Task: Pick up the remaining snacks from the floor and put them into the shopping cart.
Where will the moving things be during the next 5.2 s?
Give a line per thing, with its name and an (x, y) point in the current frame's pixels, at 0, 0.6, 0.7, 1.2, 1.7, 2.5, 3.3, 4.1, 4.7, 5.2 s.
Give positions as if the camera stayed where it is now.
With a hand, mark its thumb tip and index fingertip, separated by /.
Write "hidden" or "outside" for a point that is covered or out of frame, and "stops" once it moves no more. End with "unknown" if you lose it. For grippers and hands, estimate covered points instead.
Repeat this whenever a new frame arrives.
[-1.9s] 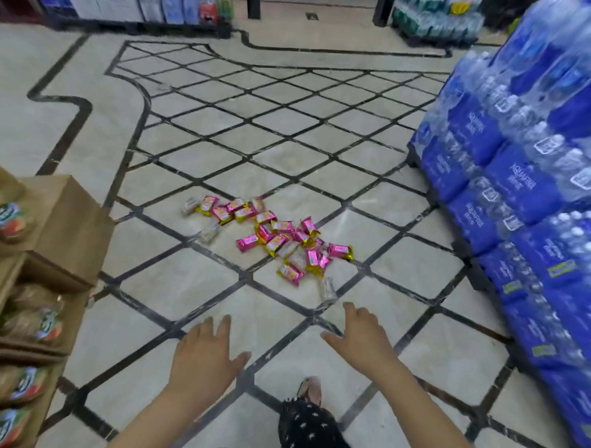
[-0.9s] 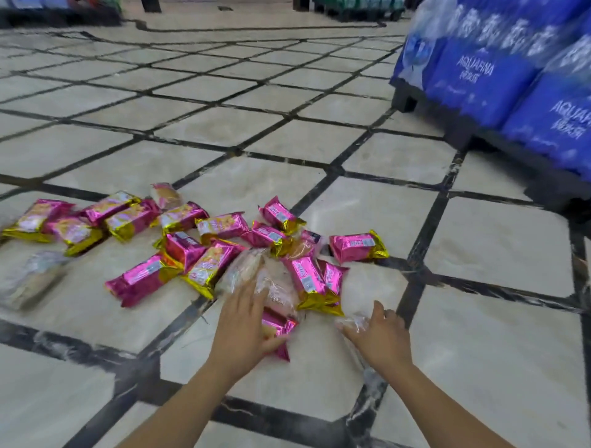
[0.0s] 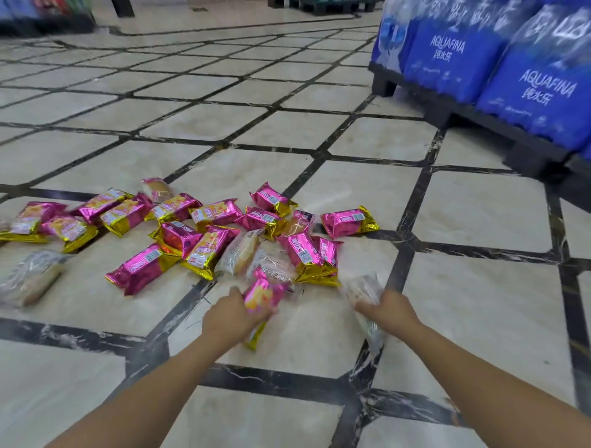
pink and gold snack packet: (260, 305) outside hidden hidden hidden hidden hidden hidden hidden hidden
clear-wrapped bread snack: (367, 306) (363, 88) (388, 28) hidden hidden hidden hidden hidden hidden hidden
left hand: (278, 305)/(246, 302) (302, 16)/(278, 61) outside unknown
right hand: (351, 302)/(375, 308) (345, 41)/(370, 77) outside/(395, 3) unknown

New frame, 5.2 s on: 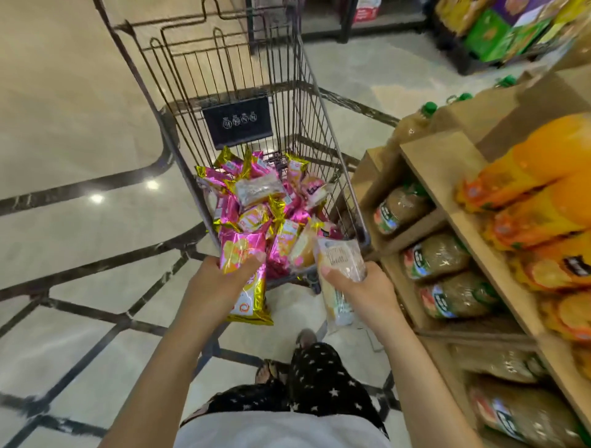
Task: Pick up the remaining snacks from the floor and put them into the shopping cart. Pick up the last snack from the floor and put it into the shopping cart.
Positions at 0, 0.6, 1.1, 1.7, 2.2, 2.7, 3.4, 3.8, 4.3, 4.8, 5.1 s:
pink and gold snack packet: (245, 274) (242, 188) hidden hidden hidden hidden hidden hidden hidden hidden hidden
clear-wrapped bread snack: (340, 279) (316, 184) (283, 178) hidden hidden hidden hidden hidden hidden hidden hidden
left hand: (258, 251)/(240, 266) (259, 169)/(223, 185) (237, 158)/(216, 146) (289, 260)/(301, 231) outside outside outside unknown
right hand: (325, 268)/(344, 268) (306, 178)/(329, 184) (292, 178)/(327, 189) (310, 326)/(341, 358) outside outside unknown

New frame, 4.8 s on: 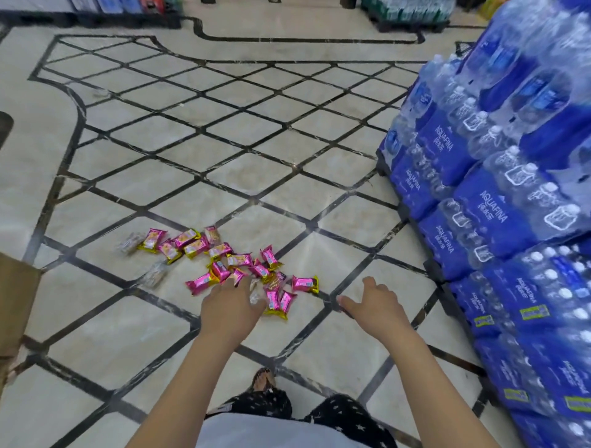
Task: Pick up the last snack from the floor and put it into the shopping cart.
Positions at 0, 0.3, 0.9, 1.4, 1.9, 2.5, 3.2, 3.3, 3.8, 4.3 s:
pink and gold snack packet: (272, 301) (272, 301) (272, 301) (272, 301) (272, 298) (239, 240) (201, 151) (192, 121) outside outside
pink and gold snack packet: (306, 285) (306, 285) (306, 285) (306, 285) (302, 285) (272, 224) (240, 141) (234, 112) outside outside
left hand: (266, 294)/(248, 269) (274, 257)/(254, 243) (298, 239)/(270, 238) (275, 286)/(254, 283) (283, 296)/(262, 296) (247, 236)/(236, 241) (211, 142)/(194, 146) (201, 112)/(182, 116) outside outside
right hand: (337, 293)/(363, 280) (342, 249)/(361, 239) (336, 215)/(343, 205) (295, 272)/(299, 261) (300, 292)/(303, 280) (267, 226)/(271, 222) (230, 140)/(233, 141) (223, 109)/(227, 112) outside outside

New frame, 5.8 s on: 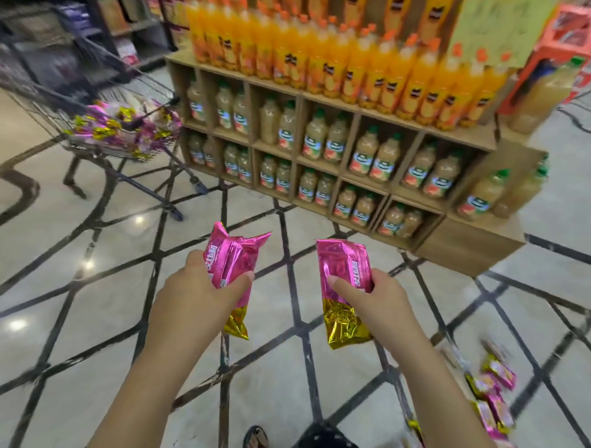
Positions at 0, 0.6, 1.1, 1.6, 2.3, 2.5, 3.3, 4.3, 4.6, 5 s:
pink and gold snack packet: (232, 277) (231, 156) (203, 119) (139, 77) (116, 49) (105, 40) (77, 55) hidden hidden hidden
pink and gold snack packet: (346, 291) (303, 157) (269, 119) (198, 80) (161, 50) (152, 45) (113, 68) hidden hidden hidden
left hand: (249, 268)/(219, 262) (244, 146)/(220, 150) (212, 111)/(195, 118) (145, 70)/(132, 77) (122, 42)/(109, 50) (110, 35)/(100, 40) (80, 45)/(68, 52) (165, 89)/(180, 82) (180, 117)/(203, 109) (190, 142)/(222, 136)
right hand: (329, 276)/(342, 283) (291, 149)/(302, 157) (258, 114)/(268, 117) (188, 77)/(197, 80) (152, 47)/(158, 51) (143, 40)/(148, 47) (109, 57)/(128, 71) (180, 107)/(205, 118) (188, 134)/(211, 149) (182, 164)/(198, 190)

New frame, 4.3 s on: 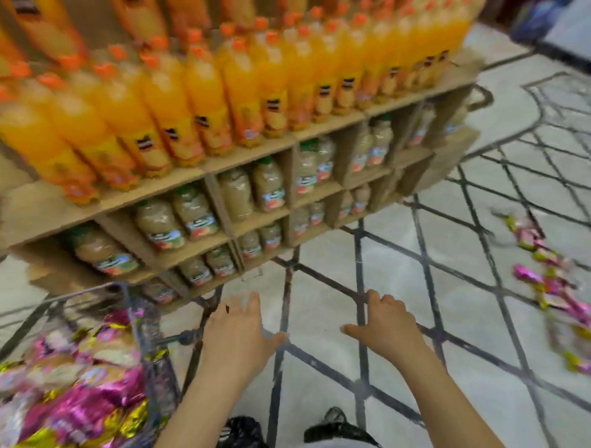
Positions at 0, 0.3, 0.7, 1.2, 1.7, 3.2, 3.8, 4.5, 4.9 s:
clear-wrapped bread snack: (503, 240) (503, 240) (503, 240) (503, 240) (503, 240) (503, 240) (503, 240) (504, 239) (520, 229)
pink and gold snack packet: (528, 275) (528, 275) (528, 275) (528, 275) (528, 275) (528, 275) (528, 275) (527, 274) (548, 264)
left hand: (291, 326)/(255, 282) (418, 343)/(379, 287) (507, 361)/(480, 299) (572, 271)/(556, 227) (560, 204)/(547, 176) outside (579, 190)/(559, 184) (513, 242)/(503, 236) (527, 231)/(521, 226)
right hand: (338, 321)/(367, 291) (459, 349)/(487, 329) (546, 399)/outside outside outside outside outside (531, 270)/(528, 273) (552, 261)/(550, 261)

